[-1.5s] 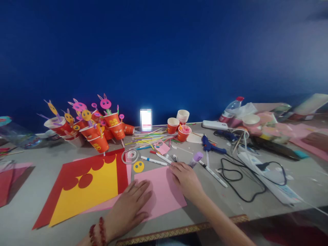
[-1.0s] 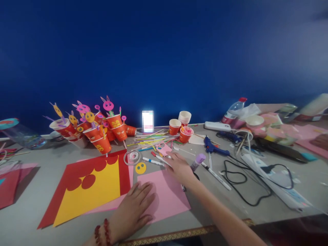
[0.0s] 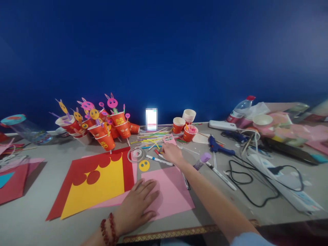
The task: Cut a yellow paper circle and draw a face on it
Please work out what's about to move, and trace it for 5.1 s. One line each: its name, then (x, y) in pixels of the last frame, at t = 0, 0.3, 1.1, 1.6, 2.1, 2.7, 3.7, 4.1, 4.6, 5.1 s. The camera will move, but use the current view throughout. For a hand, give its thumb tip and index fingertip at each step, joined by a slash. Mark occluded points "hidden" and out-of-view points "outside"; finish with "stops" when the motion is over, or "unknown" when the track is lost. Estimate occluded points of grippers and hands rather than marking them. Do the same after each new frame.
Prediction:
pink paper sheet: (167, 193) (167, 193) (163, 195) (163, 194) (162, 193) (162, 193) (159, 186) (156, 181) (154, 174) (154, 173)
small yellow paper cutout: hidden hidden (186, 196) (185, 198) (188, 201) (188, 202) (182, 195) (180, 188) (175, 180) (175, 179)
black and silver pen: (186, 182) (186, 182) (186, 182) (186, 182) (186, 182) (186, 182) (180, 155) (164, 170) (180, 156) (189, 168)
left hand: (155, 213)/(160, 195) (155, 212)/(160, 194) (180, 229)/(185, 208) (184, 225)/(187, 204) (188, 227)/(189, 206) (189, 228)/(189, 206) (176, 212)/(183, 198) (177, 208)/(179, 189) (174, 203)/(176, 182) (174, 207)/(176, 181)
right hand: (165, 151)/(163, 153) (166, 150)/(162, 149) (187, 198)/(184, 195) (189, 201)/(183, 197) (193, 202)/(186, 196) (195, 205)/(187, 200) (182, 166)/(176, 161) (163, 162)/(156, 160) (170, 154)/(170, 155) (181, 171)/(180, 175)

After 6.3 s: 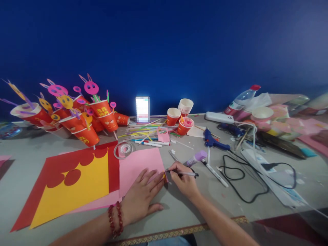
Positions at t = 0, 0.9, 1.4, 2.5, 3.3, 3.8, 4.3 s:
black and silver pen: (183, 173) (181, 173) (181, 174) (181, 175) (182, 183) (182, 184) (186, 178)
right hand: (172, 172)/(170, 175) (170, 172)/(168, 176) (170, 171)/(168, 176) (170, 173)/(168, 177) (171, 178)/(170, 183) (172, 183)/(171, 188) (173, 174)/(172, 179)

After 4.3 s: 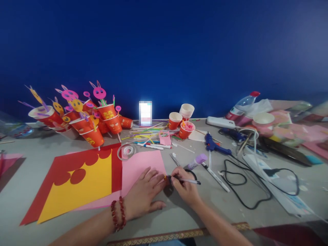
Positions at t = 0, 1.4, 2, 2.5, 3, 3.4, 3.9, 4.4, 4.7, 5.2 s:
black and silver pen: (187, 180) (181, 193) (180, 191) (180, 189) (185, 179) (180, 185) (178, 187) (184, 174) (178, 167) (176, 169)
left hand: (167, 208)/(169, 181) (165, 178)/(167, 182) (165, 178)/(166, 182) (165, 179)/(167, 183) (163, 181)/(166, 182) (161, 184)/(167, 182) (164, 195)/(166, 182) stops
right hand: (174, 176)/(173, 180) (170, 185)/(168, 190) (170, 185)/(169, 190) (171, 185)/(170, 190) (176, 172)/(171, 168) (174, 173)/(170, 175) (173, 175)/(169, 178) (173, 168)/(166, 164) (166, 173)/(166, 175) (168, 176)/(168, 179)

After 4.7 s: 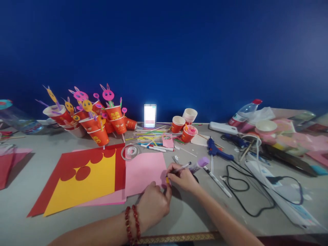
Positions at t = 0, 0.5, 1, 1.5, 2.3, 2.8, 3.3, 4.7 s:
right hand: (169, 174)/(168, 176) (171, 177)/(171, 180) (171, 177)/(171, 180) (170, 175)/(170, 178) (170, 172)/(170, 175) (170, 171)/(170, 175) (170, 172)/(171, 175) (169, 167)/(165, 166)

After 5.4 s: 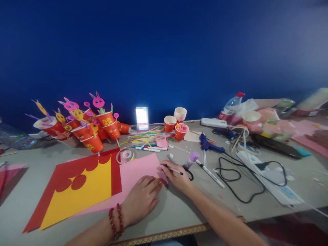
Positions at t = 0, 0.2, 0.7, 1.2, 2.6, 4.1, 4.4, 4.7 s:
black and silver pen: (173, 169) (174, 169) (173, 169) (174, 170) (173, 171) (176, 187) (180, 183) (181, 181)
left hand: (160, 200)/(163, 185) (161, 201)/(163, 184) (161, 202)/(164, 184) (161, 203)/(163, 184) (162, 206)/(163, 183) (162, 207)/(162, 185) (158, 198)/(164, 184) (156, 193)/(162, 186)
right hand: (163, 166)/(159, 167) (163, 167)/(160, 167) (163, 166)/(160, 167) (163, 166)/(160, 167) (163, 173)/(163, 176) (166, 183)/(166, 189) (168, 183)/(169, 189) (169, 181)/(169, 186)

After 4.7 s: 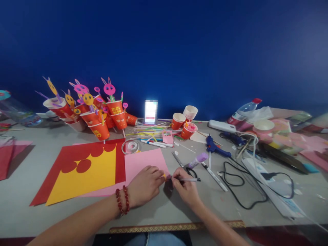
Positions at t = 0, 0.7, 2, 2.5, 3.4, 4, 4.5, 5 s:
black and silver pen: (187, 180) (183, 182) (182, 184) (183, 184) (181, 187) (184, 183) (176, 167) (175, 168)
left hand: (160, 187)/(166, 181) (160, 189)/(167, 180) (161, 176)/(163, 179) (161, 176)/(164, 180) (162, 195)/(168, 182) (174, 207)/(170, 188) (176, 209)/(169, 187) (176, 211)/(169, 188)
right hand: (174, 177)/(174, 183) (172, 178)/(173, 183) (169, 179)/(169, 183) (171, 181)/(172, 186) (172, 173)/(167, 173) (170, 173)/(164, 167) (169, 174)/(167, 177) (168, 174)/(167, 178)

